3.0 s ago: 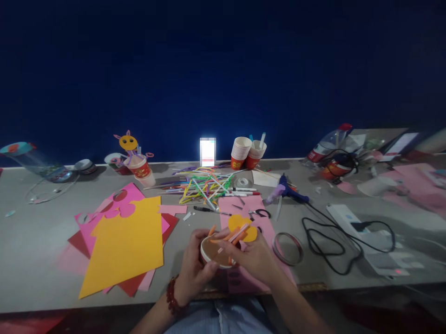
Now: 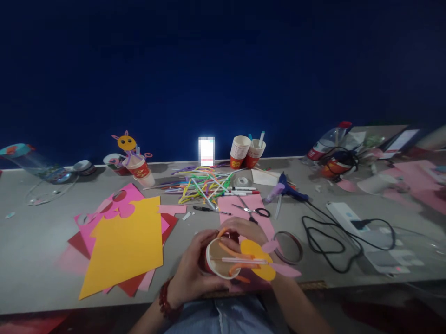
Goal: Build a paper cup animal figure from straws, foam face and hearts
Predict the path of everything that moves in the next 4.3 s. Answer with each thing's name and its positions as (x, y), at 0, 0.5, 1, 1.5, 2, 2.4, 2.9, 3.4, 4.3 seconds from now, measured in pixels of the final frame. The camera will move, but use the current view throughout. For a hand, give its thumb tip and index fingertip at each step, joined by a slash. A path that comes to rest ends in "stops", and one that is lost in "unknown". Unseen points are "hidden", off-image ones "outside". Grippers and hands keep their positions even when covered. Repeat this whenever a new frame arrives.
red paper cup animal with yellow foam face and orange straw arms: (224, 257) (223, 254) (222, 243) (221, 240) stops
left hand: (230, 292)/(215, 232) (225, 283)/(215, 233) (221, 262)/(216, 245) (216, 256)/(220, 250) (214, 251)/(220, 251) (213, 256)/(218, 254) (207, 253)/(211, 253) (206, 250)/(211, 250) (210, 245)/(214, 247)
right hand: (224, 236)/(220, 237) (227, 243)/(222, 238) (228, 236)/(227, 235) (234, 231)/(232, 231) (225, 244)/(222, 247) (226, 244)/(230, 256) (223, 240)/(228, 252) (223, 237)/(226, 252) (221, 234)/(223, 248)

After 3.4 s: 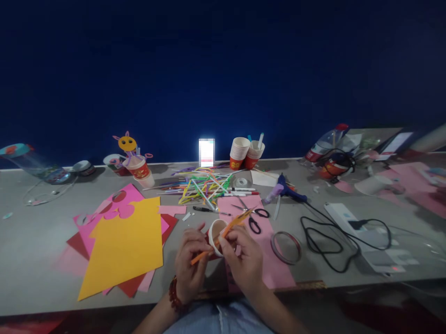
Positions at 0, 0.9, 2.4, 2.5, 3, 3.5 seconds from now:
left hand: (206, 250)/(211, 250) (210, 245)/(215, 246) (216, 254)/(214, 240) (214, 250)/(214, 239) (209, 242)/(214, 238) (209, 246)/(211, 245)
right hand: (224, 236)/(226, 251) (221, 233)/(223, 247) (225, 248)/(215, 242) (224, 251)/(214, 243) (222, 245)/(215, 242) (221, 248)/(213, 243)

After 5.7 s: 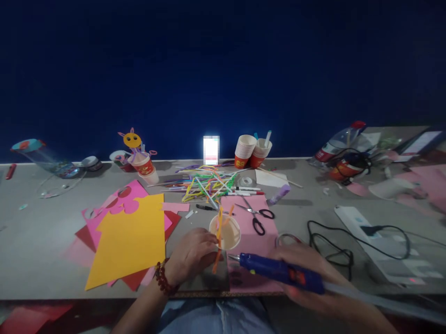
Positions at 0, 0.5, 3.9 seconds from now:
blue hot glue gun: (279, 271) (264, 274) (297, 189)
right hand: (281, 283)/(276, 270) (263, 281)/(267, 275) (296, 194)/(294, 187)

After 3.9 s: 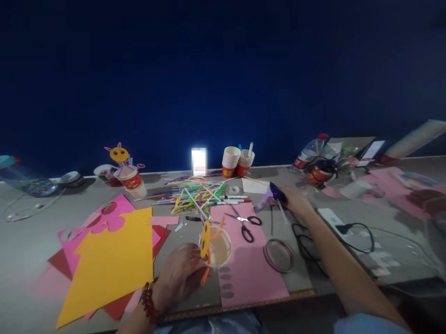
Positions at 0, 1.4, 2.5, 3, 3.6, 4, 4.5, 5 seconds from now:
red paper cup animal with yellow foam face and orange straw arms: (215, 247) (216, 255) (210, 253) (209, 244) (204, 241) (198, 237) (195, 234) (207, 251)
left hand: (208, 269)/(207, 269) (202, 273)/(194, 257) (192, 246)/(189, 249) (207, 264)/(193, 235) (205, 251)/(190, 228) (201, 244)/(185, 224) (198, 242)/(183, 222) (206, 269)/(193, 237)
right hand: (279, 199)/(276, 192) (232, 272)/(219, 224) (206, 267)/(213, 227) (203, 255)/(216, 221) (197, 254)/(211, 216) (195, 254)/(210, 215) (212, 242)/(211, 227) (218, 233)/(210, 229)

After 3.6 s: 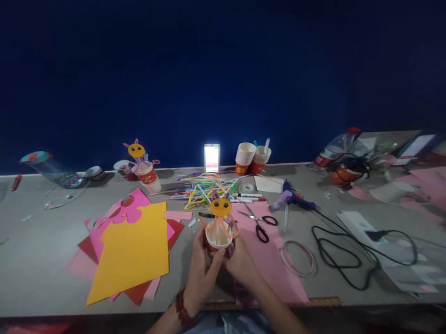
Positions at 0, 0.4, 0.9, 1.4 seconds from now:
red paper cup animal with yellow foam face and orange straw arms: (219, 238) (213, 234) (209, 231) (223, 249)
left hand: (220, 249)/(204, 225) (216, 242)/(200, 220) (213, 240)/(197, 219) (221, 267)/(208, 234)
right hand: (212, 251)/(225, 214) (210, 250)/(224, 213) (227, 240)/(225, 225) (236, 233)/(227, 227)

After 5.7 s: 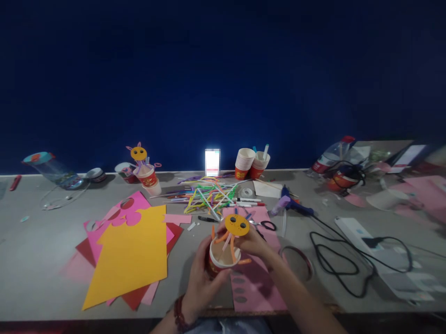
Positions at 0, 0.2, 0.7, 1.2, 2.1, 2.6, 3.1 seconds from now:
red paper cup animal with yellow foam face and orange straw arms: (224, 254) (217, 248) hidden hidden (196, 238) (208, 245) (212, 247)
left hand: (227, 268)/(213, 236) (220, 259)/(207, 232) unknown
right hand: (224, 239)/(221, 236) (229, 230)/(224, 227) (228, 253)/(225, 250) (228, 250)/(227, 256) (229, 250)/(225, 255) (222, 255)/(222, 234) (214, 265)/(218, 235)

